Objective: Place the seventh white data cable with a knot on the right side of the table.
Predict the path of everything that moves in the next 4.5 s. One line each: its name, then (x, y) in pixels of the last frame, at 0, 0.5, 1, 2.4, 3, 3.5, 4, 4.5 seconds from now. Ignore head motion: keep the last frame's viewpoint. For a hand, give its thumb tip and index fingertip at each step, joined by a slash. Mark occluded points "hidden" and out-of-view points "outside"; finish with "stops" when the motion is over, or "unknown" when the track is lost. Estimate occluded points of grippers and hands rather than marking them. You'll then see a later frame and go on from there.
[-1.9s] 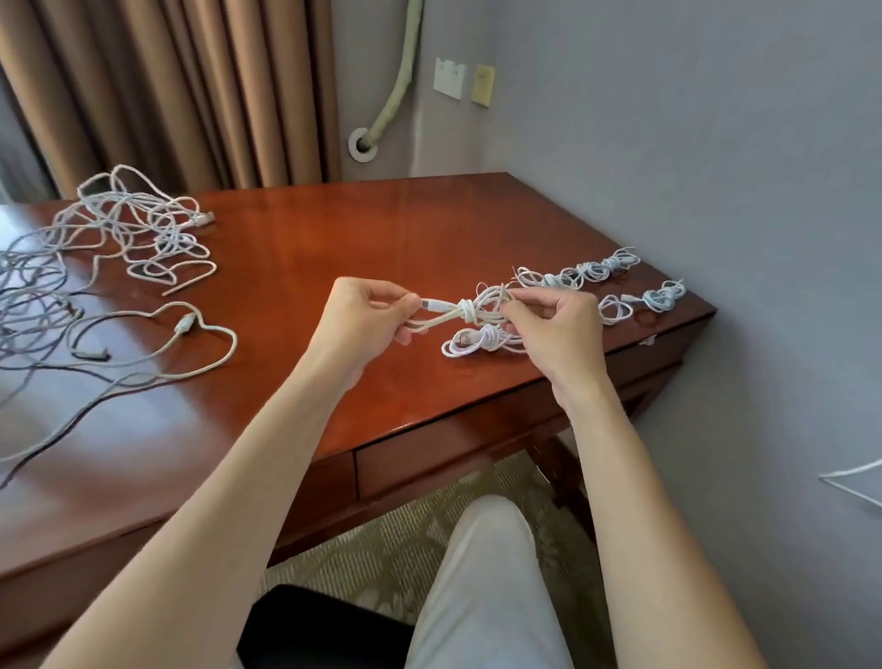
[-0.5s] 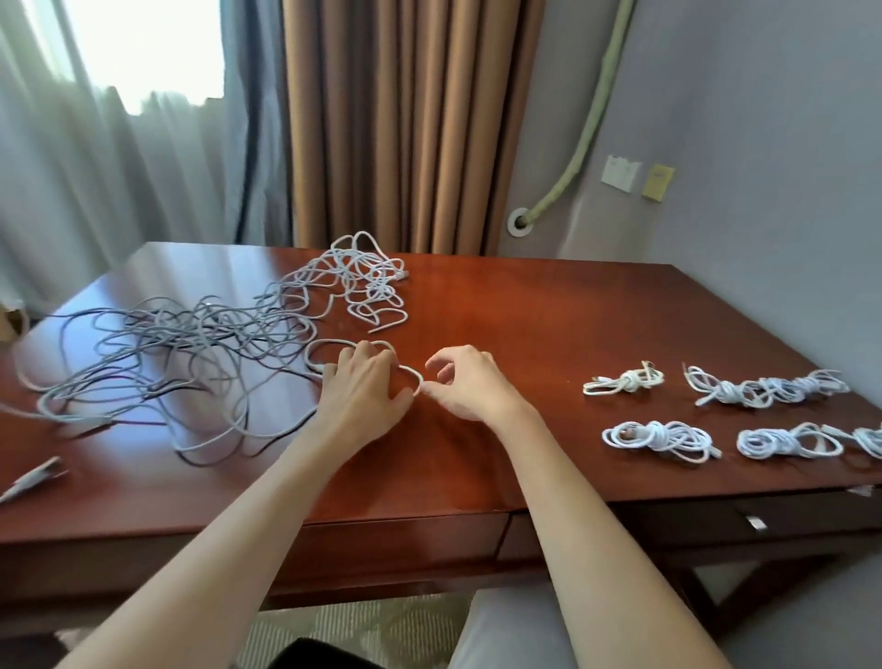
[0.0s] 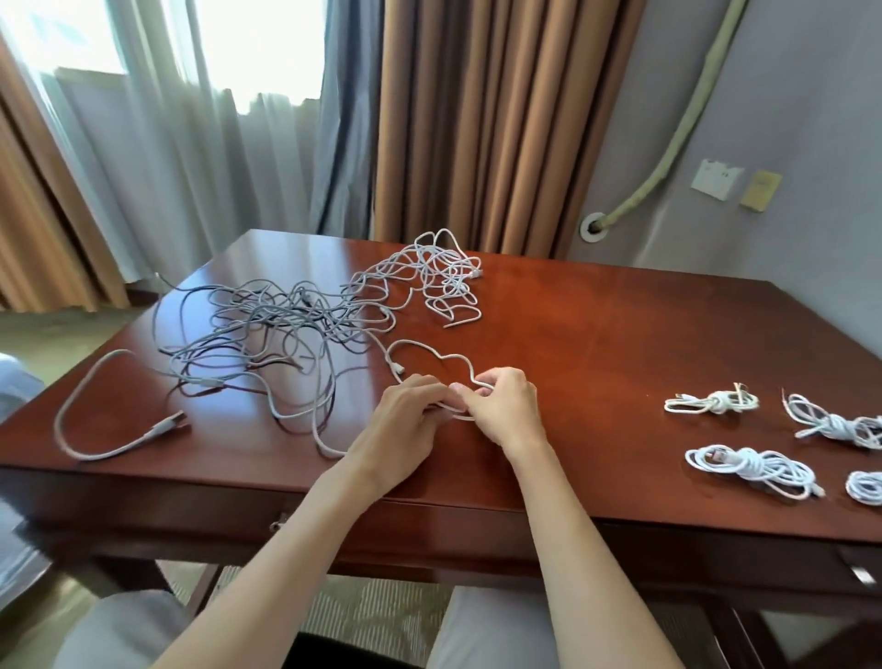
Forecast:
white data cable: (462, 411) (507, 482) (530, 524) outside outside (463, 644) (439, 607) (443, 642)
left hand: (438, 414)/(465, 407) (452, 397)/(472, 391) (516, 396)/(536, 382) (506, 550)/(509, 536) (485, 572)/(506, 591) (454, 545)/(451, 568) (428, 514)/(414, 527) (429, 520)/(419, 595)
right hand: (455, 384)/(478, 379) (564, 436)/(565, 414) (493, 470)/(497, 434) (520, 486)/(482, 503) (518, 507)/(442, 483) (463, 541)/(437, 571) (482, 531)/(451, 567) (445, 563)/(459, 624)

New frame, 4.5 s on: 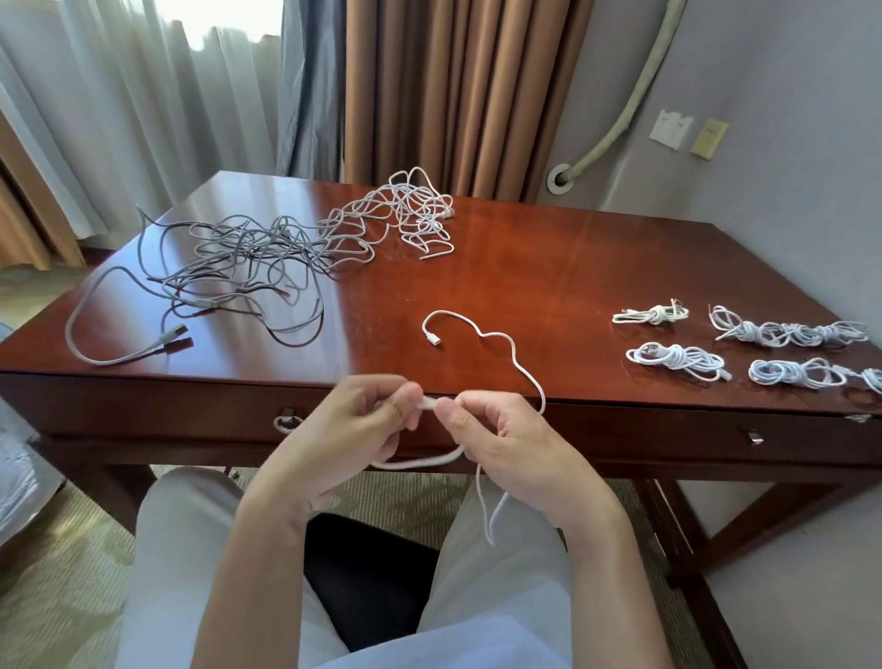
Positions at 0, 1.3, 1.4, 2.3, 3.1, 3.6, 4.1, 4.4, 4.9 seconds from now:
white data cable: (434, 421) (412, 386) (404, 383) (430, 417) (425, 412) (415, 471) (413, 435) (415, 427) (417, 476)
left hand: (417, 380)/(412, 427) (338, 323)/(362, 385) (310, 323)/(348, 385) (409, 361)/(404, 435) (394, 363)/(380, 424) (431, 381)/(440, 433) (422, 387)/(369, 435) (420, 371)/(382, 445) (424, 363)/(391, 466)
right hand: (432, 401)/(444, 445) (445, 376)/(448, 419) (432, 383)/(436, 451) (427, 408)/(439, 437) (435, 366)/(394, 414) (414, 417)/(392, 375) (418, 399)/(435, 460) (428, 390)/(441, 460) (406, 421)/(444, 481)

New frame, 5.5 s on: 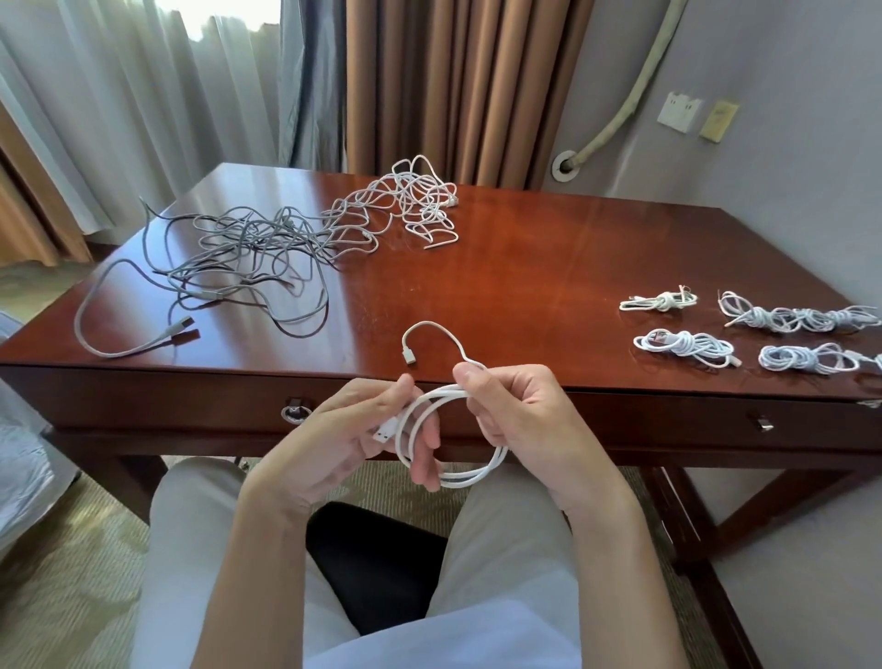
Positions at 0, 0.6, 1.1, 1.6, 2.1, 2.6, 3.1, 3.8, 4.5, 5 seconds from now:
white data cable: (444, 430) (445, 402) (443, 425) (442, 418) (449, 440) (438, 430) (457, 432) (420, 400) (394, 383) (420, 449)
left hand: (421, 374)/(433, 444) (425, 348)/(390, 391) (443, 353)/(422, 406) (422, 355)/(379, 401) (453, 346)/(451, 422) (437, 344)/(416, 407) (440, 352)/(412, 430) (399, 358)/(375, 415) (345, 346)/(379, 419) (424, 377)/(384, 441)
right hand: (455, 364)/(508, 422) (467, 351)/(486, 423) (442, 360)/(480, 433) (453, 356)/(446, 447) (445, 363)/(462, 456) (438, 367)/(445, 465) (478, 338)/(476, 446) (394, 428)/(408, 460) (398, 426)/(378, 430) (405, 420)/(417, 428)

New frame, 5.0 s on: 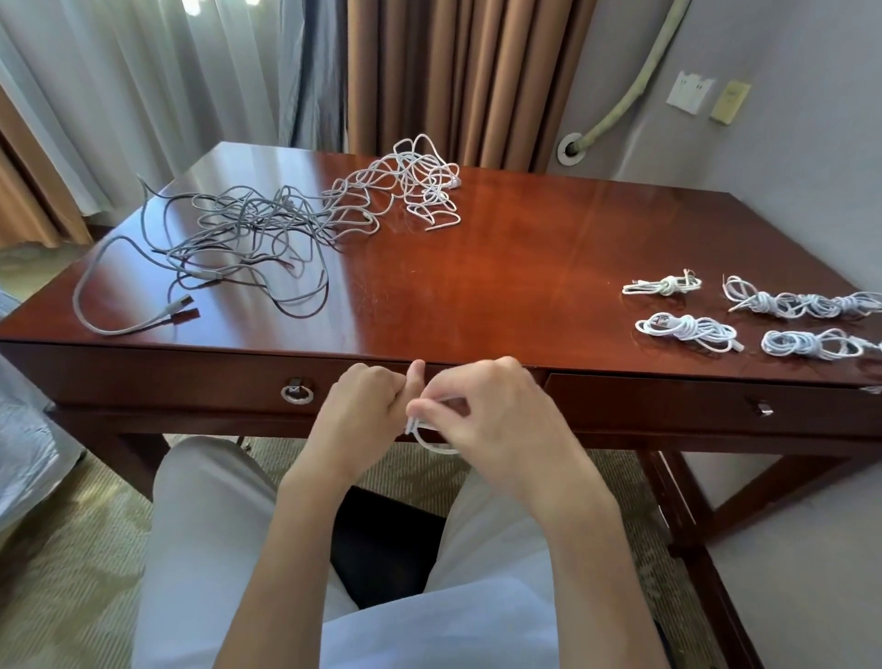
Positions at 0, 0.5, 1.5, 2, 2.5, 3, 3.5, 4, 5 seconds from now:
white data cable: (419, 429) (412, 371) (401, 374) (438, 435) (427, 377) (390, 375) (448, 427) (441, 412) (406, 394)
left hand: (424, 358)/(383, 420) (368, 328)/(393, 395) (355, 323)/(376, 400) (438, 360)/(405, 420) (393, 327)/(408, 400) (349, 342)/(358, 392) (438, 344)/(409, 417) (412, 331)/(406, 411) (368, 319)/(402, 382)
right hand: (404, 399)/(416, 407) (420, 401)/(402, 397) (417, 417)/(400, 422) (436, 415)/(438, 430) (438, 405)/(419, 396) (410, 413)/(410, 428) (422, 385)/(442, 405) (426, 374)/(429, 388) (407, 396)/(401, 382)

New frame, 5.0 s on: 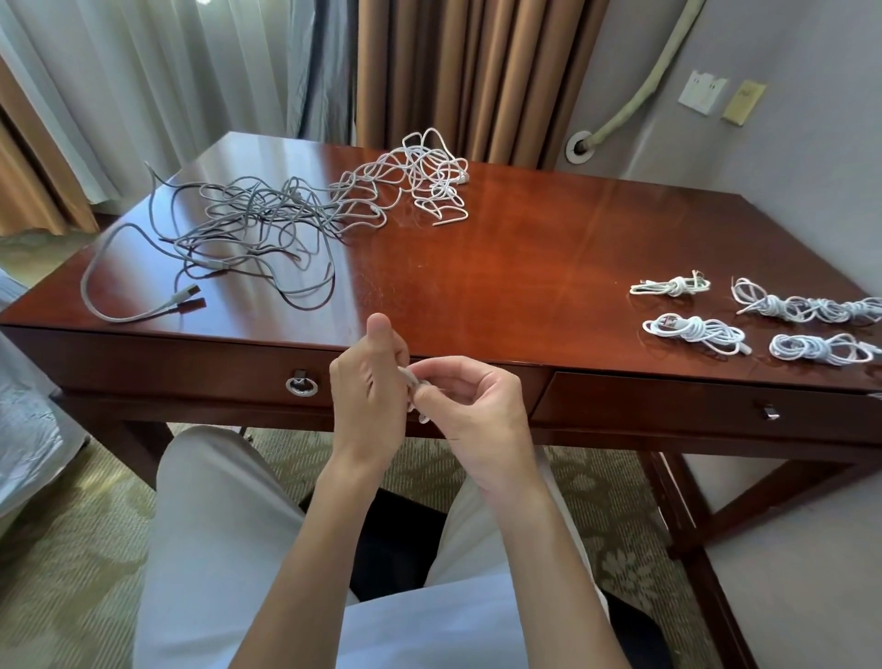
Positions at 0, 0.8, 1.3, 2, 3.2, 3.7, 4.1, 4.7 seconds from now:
white data cable: (412, 388) (452, 357) (436, 358) (453, 387) (454, 366) (472, 351) (499, 355) (559, 317)
left hand: (376, 312)/(407, 376) (440, 338)/(453, 339) (411, 336)/(434, 332) (444, 355)/(448, 352) (435, 349)/(429, 359) (434, 338)/(432, 351) (470, 349)/(485, 328) (535, 293)/(533, 303)
right hand: (412, 390)/(407, 376) (461, 353)/(457, 341) (432, 347)/(432, 347) (463, 360)/(437, 354) (462, 350)/(446, 367) (486, 340)/(468, 344) (512, 344)/(496, 342) (562, 306)/(575, 301)

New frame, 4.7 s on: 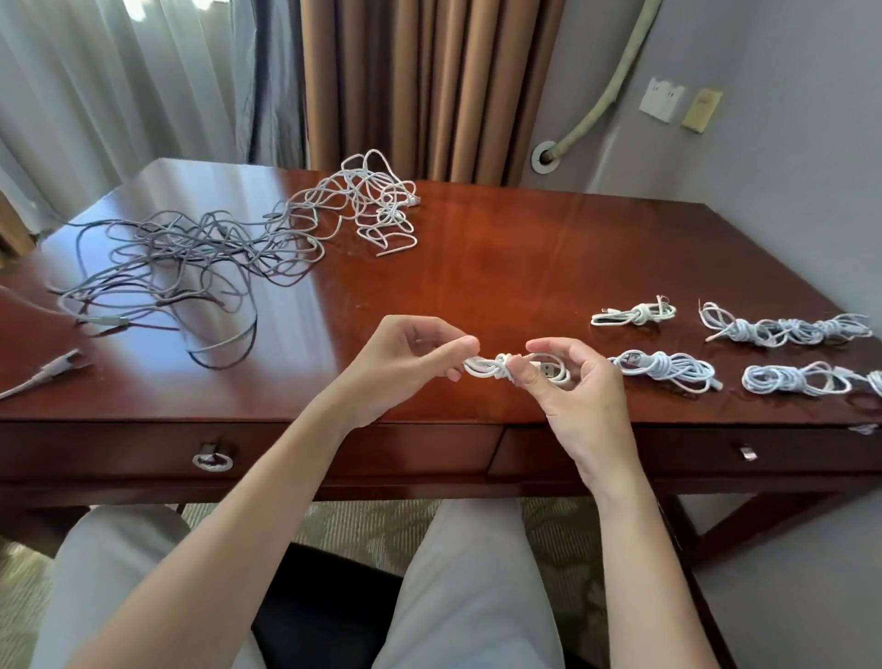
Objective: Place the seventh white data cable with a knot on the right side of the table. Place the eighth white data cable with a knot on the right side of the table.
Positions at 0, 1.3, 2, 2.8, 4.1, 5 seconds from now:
white data cable: (507, 367) (505, 300) (483, 304) stops
grey-white data cable: (62, 314) (62, 314) (62, 314) (91, 328) (444, 320) (465, 338)
left hand: (475, 344)/(476, 352) (478, 295)/(479, 285) (337, 307)/(345, 304) (258, 327)/(238, 318) (336, 366)/(342, 343) (338, 393)/(324, 384)
right hand: (507, 356)/(524, 347) (546, 295)/(528, 276) (366, 300)/(365, 284) (248, 297)/(253, 290) (475, 207)/(444, 206) (530, 257)/(501, 235)

